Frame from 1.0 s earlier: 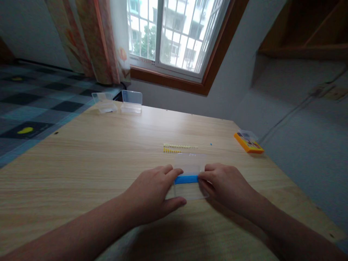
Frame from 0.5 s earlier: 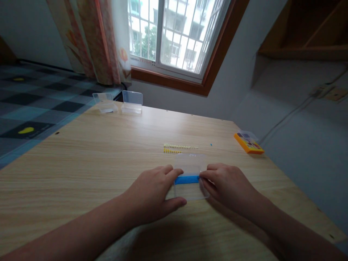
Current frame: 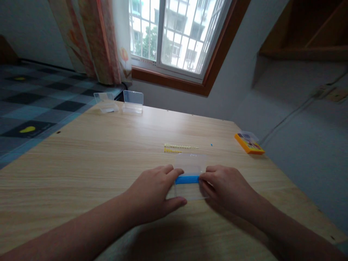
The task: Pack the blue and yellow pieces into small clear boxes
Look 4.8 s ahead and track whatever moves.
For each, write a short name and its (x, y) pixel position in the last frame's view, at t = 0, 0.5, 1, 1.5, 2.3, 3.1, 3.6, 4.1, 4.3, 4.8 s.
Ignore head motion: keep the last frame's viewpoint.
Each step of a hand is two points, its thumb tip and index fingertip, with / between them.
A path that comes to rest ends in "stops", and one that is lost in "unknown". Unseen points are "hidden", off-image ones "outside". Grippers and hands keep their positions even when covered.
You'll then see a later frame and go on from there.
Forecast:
small blue piece: (212, 145) (212, 145) (212, 145) (212, 145) (212, 145) (213, 148) (193, 187) hidden hidden hidden
right hand: (205, 183)/(206, 190) (204, 183)/(206, 189) (205, 183)/(206, 190) (204, 182)/(205, 190) (218, 151)/(212, 150) (215, 149)/(213, 150) (197, 190)/(193, 193) (203, 192)/(197, 196) (205, 193)/(202, 198) (205, 187)/(211, 193)

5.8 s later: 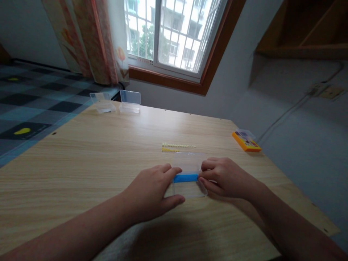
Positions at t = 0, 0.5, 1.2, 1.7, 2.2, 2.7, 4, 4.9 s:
clear hinged box with blue pieces: (187, 178) (187, 178) (190, 174) (185, 176) (185, 177) (183, 175) (258, 143) (250, 143)
left hand: (179, 198)/(181, 174) (178, 197)/(181, 174) (177, 184)/(188, 162) (174, 183)/(176, 174) (175, 186)/(178, 175) (176, 186)/(177, 175) (172, 159)/(168, 164) (170, 161)/(168, 167)
right hand: (202, 180)/(208, 186) (208, 153)/(200, 139) (201, 166)/(196, 166) (199, 190)/(194, 180) (197, 194)/(191, 183) (194, 194)/(189, 183) (257, 148)/(259, 144) (254, 147)/(247, 141)

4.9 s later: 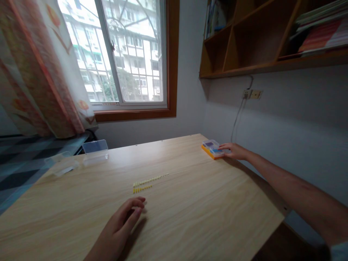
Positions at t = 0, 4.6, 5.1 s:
clear hinged box for yellow pieces: (96, 152) (99, 156) (106, 146)
left hand: (140, 208)/(143, 212) (107, 162)/(102, 159) (121, 156)/(118, 151)

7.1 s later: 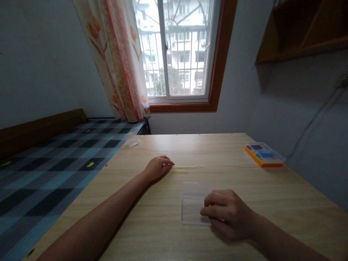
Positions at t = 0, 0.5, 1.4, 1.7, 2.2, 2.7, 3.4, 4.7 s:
clear hinged box for yellow pieces: (196, 204) (196, 204) (196, 204) (196, 204) (196, 202) (194, 209) (191, 208) (189, 208)
small pale yellow piece: hidden (172, 164) (178, 185) (191, 210) hidden hidden (186, 217) (184, 207)
left hand: (174, 166)/(172, 165) (173, 165)/(171, 163) (176, 185)/(178, 186) (188, 211)/(191, 214) (186, 210)/(189, 208) (193, 233)/(198, 199) (189, 246)/(194, 197) (188, 246)/(193, 199)
right hand: (213, 215)/(204, 218) (212, 214)/(203, 218) (214, 216)/(206, 217) (210, 219)/(201, 221) (210, 222)/(201, 225) (211, 228)/(203, 232) (208, 231)/(199, 234) (191, 215)/(194, 219)

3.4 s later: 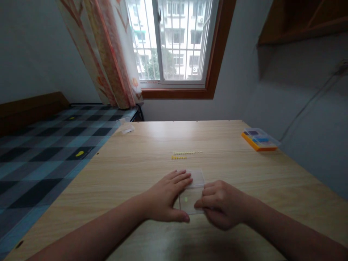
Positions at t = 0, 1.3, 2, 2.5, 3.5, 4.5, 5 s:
small pale yellow piece: (186, 199) (183, 190) stops
small pale yellow piece: (174, 154) (174, 154) (174, 154) (174, 154) (172, 149) (193, 200) (189, 197)
right hand: (208, 211)/(199, 213) (190, 198)/(194, 201) (184, 150)/(181, 151) (173, 149)/(173, 149) (170, 149)/(173, 149) (198, 203)/(196, 207) (193, 200)/(195, 205)

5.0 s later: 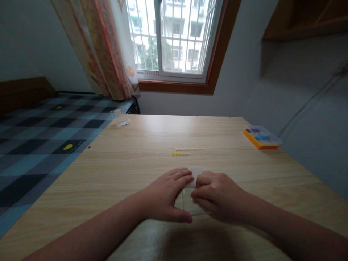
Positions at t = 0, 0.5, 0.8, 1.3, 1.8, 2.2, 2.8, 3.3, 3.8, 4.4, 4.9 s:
small pale yellow piece: (192, 196) (188, 191) stops
right hand: (195, 200)/(197, 204) (193, 196)/(199, 204) (193, 195)/(199, 203) (193, 193)/(198, 201) (193, 194)/(198, 200) (193, 194)/(200, 201) (193, 195)/(199, 201) (193, 194)/(198, 200) (197, 177)/(194, 180) (178, 145)/(176, 146) (177, 148)/(176, 149)

